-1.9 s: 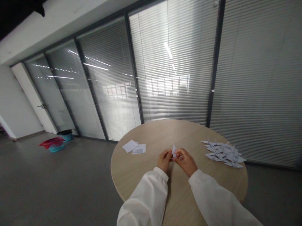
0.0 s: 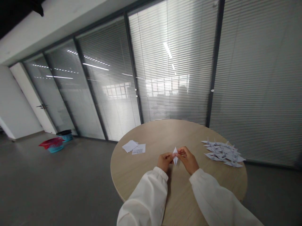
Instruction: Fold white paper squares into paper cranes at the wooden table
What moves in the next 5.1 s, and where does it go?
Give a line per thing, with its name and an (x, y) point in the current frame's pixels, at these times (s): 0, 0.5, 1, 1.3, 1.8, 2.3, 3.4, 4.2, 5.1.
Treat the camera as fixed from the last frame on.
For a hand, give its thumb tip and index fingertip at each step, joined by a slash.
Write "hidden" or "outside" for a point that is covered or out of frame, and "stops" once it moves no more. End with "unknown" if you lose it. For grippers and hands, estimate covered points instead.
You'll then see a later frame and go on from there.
left hand: (176, 155)/(177, 157) (174, 154)/(175, 154) (174, 154)/(174, 155) (174, 153)/(174, 153) (174, 154)/(174, 154) (168, 149)/(170, 153) (172, 151)/(171, 152) stops
right hand: (177, 153)/(178, 152) (177, 154)/(176, 156) (175, 156)/(175, 159) (174, 158)/(174, 162) (173, 159)/(173, 163) (173, 158)/(173, 162) (179, 152)/(178, 157) (175, 156)/(174, 155) (175, 156)/(175, 155)

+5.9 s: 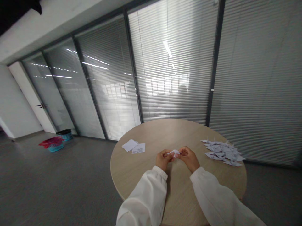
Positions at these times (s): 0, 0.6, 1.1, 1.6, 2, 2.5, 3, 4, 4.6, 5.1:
right hand: (176, 155)/(180, 153) (177, 155)/(180, 149) (177, 153)/(175, 149) (177, 153)/(174, 151) (177, 153)/(174, 151) (177, 153)/(174, 151) (177, 153)/(175, 153) (178, 152)/(175, 150) (177, 153)/(175, 153) (177, 153)/(176, 153)

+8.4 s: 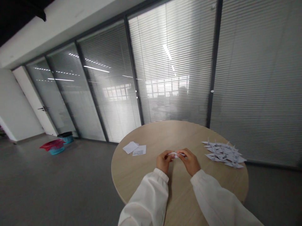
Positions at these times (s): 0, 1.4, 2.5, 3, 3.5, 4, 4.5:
partly folded white paper crane: (175, 154) (175, 156) (180, 159) (175, 154) stops
left hand: (175, 155)/(174, 153) (173, 154)/(175, 155) (181, 162)/(182, 155) (176, 156)/(177, 155) stops

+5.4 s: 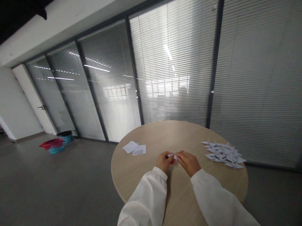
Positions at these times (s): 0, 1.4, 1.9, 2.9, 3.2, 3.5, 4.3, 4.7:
left hand: (175, 155)/(175, 156) (173, 153)/(175, 153) (173, 153)/(174, 155) (173, 154)/(174, 155) (171, 152)/(172, 153) (172, 152)/(173, 154) (176, 155)/(173, 151) (175, 154)/(173, 149)

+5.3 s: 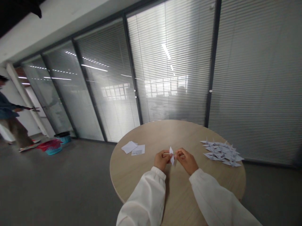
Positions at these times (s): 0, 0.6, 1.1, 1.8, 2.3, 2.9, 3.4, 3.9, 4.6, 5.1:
partly folded white paper crane: (172, 156) (174, 155) (175, 154) (176, 156) (176, 155) (176, 153) (175, 152) (177, 152) (178, 154) (178, 151)
left hand: (174, 154)/(172, 153) (176, 155)/(175, 153) (176, 153)/(176, 152) (178, 156)/(177, 151) (177, 156)/(177, 153) (177, 155)/(177, 150) (176, 155)/(177, 150) (176, 157)/(179, 149) (177, 158)/(177, 148) (177, 154)/(176, 153)

